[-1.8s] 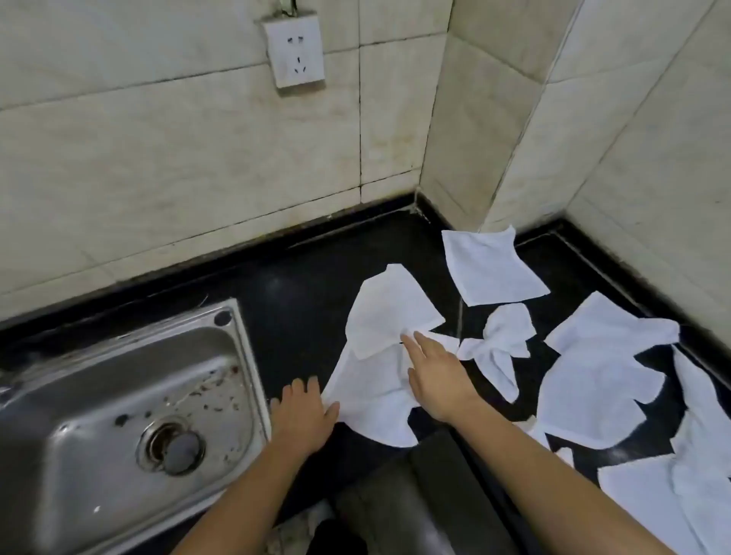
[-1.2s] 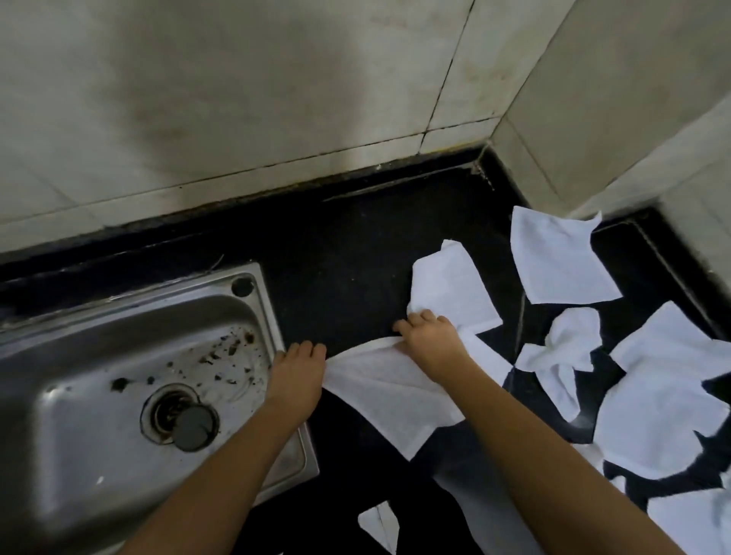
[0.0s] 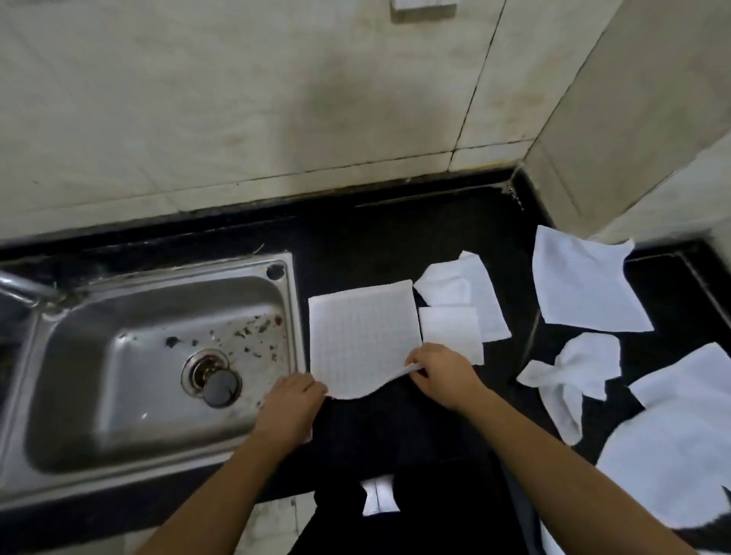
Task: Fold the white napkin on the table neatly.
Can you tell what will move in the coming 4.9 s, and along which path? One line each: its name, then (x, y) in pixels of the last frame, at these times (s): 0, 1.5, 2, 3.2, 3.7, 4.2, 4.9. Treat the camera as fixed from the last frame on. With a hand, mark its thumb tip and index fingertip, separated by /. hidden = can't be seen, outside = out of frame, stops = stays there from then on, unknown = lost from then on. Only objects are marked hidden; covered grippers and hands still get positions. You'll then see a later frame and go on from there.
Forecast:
white cloth napkin: (363, 339) (358, 335) (362, 335) (385, 351) (345, 352) (340, 358) (352, 358)
left hand: (311, 418)/(315, 407) (329, 326)/(322, 305) (347, 347)/(337, 315) (383, 372)/(368, 327) (299, 364)/(294, 340) (315, 369)/(314, 344) (339, 376)/(328, 338)
right hand: (413, 369)/(409, 365) (386, 319)/(389, 294) (382, 329)/(399, 300) (419, 345)/(422, 342) (337, 349)/(340, 333) (360, 360)/(363, 338) (366, 368)/(371, 328)

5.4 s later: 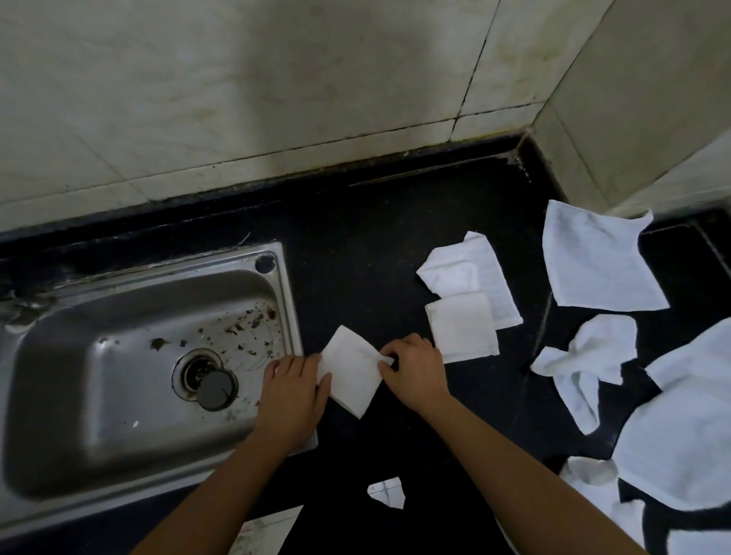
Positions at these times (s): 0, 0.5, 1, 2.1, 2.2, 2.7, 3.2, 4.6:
white cloth napkin: (352, 371) (378, 368) (366, 315) outside outside hidden hidden hidden
left hand: (324, 375)/(314, 364) (366, 343)/(370, 342) (347, 282)/(356, 283) outside outside unknown
right hand: (381, 362)/(383, 353) (406, 358)/(404, 350) (400, 283)/(398, 293) outside outside unknown

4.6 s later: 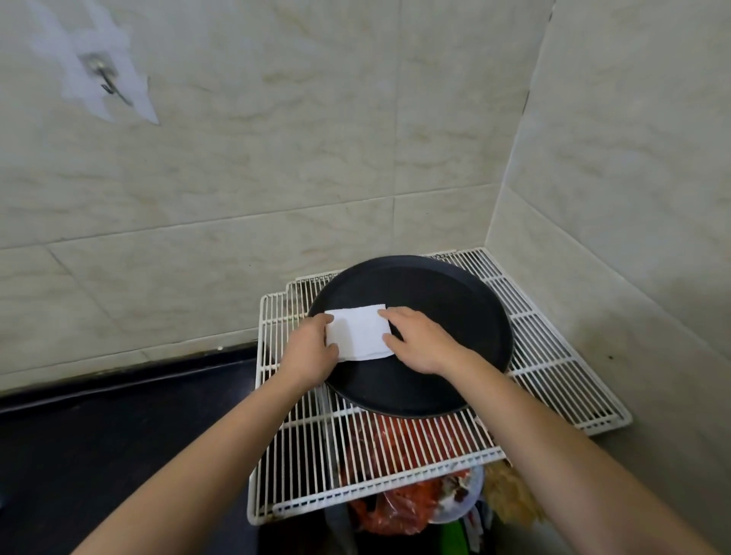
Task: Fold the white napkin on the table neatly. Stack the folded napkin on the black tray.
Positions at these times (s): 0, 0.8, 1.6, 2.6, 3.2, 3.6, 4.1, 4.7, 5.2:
left hand: (331, 345)/(328, 316) (138, 406)/(113, 363) outside outside outside outside outside outside outside
right hand: (386, 334)/(381, 307) (221, 356)/(231, 302) outside outside outside outside outside outside outside

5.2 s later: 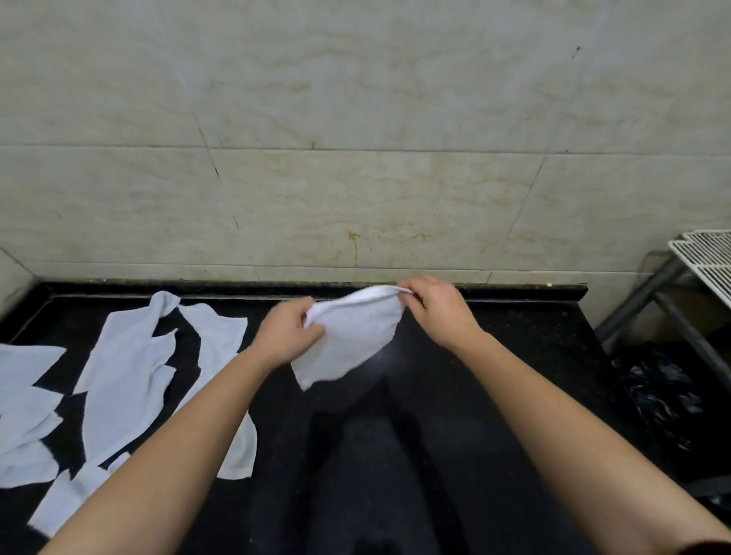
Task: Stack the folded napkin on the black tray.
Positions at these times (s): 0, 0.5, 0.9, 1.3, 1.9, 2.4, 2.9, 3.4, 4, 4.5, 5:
white cloth napkin: (347, 332) (349, 405) (347, 439) (346, 419) (345, 407) (345, 407) (349, 406) (349, 403) (316, 409) (313, 411) (314, 415)
left hand: (319, 329)/(311, 328) (301, 490)/(301, 478) (293, 535)/(305, 512) (296, 437)/(293, 430) (295, 388)/(289, 384) (335, 415)/(325, 388) (348, 419)/(339, 379) (346, 405)/(333, 372) (270, 393)/(280, 397) (293, 407)/(291, 387) (297, 430)/(289, 399)
right hand: (406, 295)/(400, 292) (406, 436)/(398, 432) (413, 489)/(404, 471) (395, 424)/(396, 423) (388, 372)/(391, 364) (359, 407)/(367, 371) (384, 396)/(397, 399) (377, 386)/(380, 380) (297, 405)/(301, 391) (333, 405)/(331, 390) (324, 427)/(329, 387)

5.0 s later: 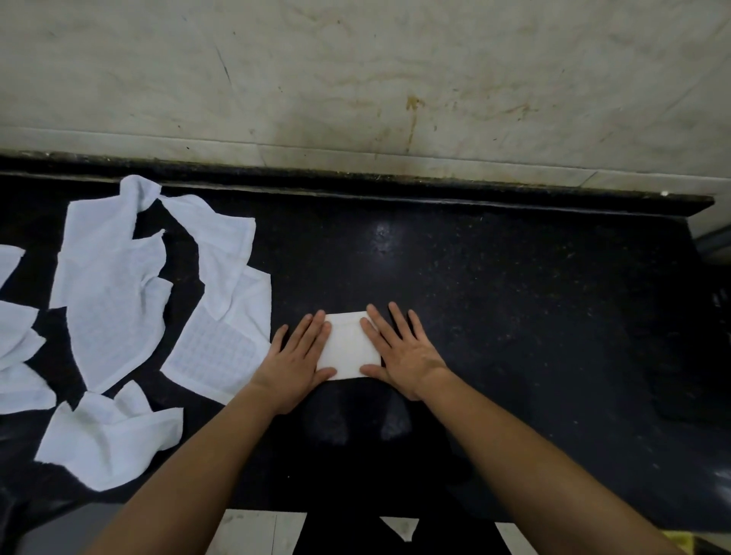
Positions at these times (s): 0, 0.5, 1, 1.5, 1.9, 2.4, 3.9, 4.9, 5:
white cloth napkin: (348, 346) (349, 362) (352, 383) (365, 355) (430, 378) outside outside outside outside
left hand: (330, 365)/(317, 325) (336, 365)/(312, 334) (341, 369)/(340, 316) (349, 340)/(354, 329) (408, 364)/(413, 339) outside outside outside outside
right hand: (364, 364)/(367, 316) (379, 361)/(388, 343) (374, 373)/(376, 370) (396, 353)/(385, 326) (470, 369)/(454, 347) outside outside outside outside

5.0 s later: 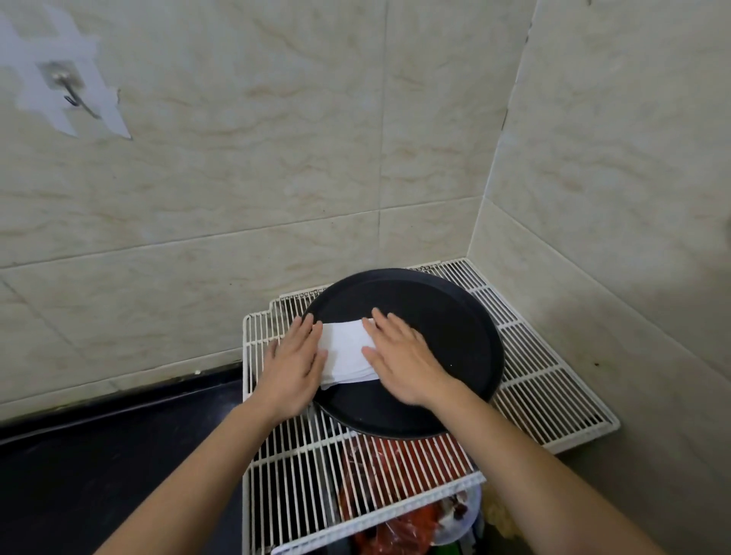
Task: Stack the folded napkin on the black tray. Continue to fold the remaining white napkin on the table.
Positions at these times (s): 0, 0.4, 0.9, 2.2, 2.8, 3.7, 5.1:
left hand: (327, 346)/(318, 320) (293, 345)/(277, 303) outside unknown
right hand: (367, 346)/(367, 316) (372, 339)/(380, 297) (159, 493)/(158, 418) outside outside outside outside

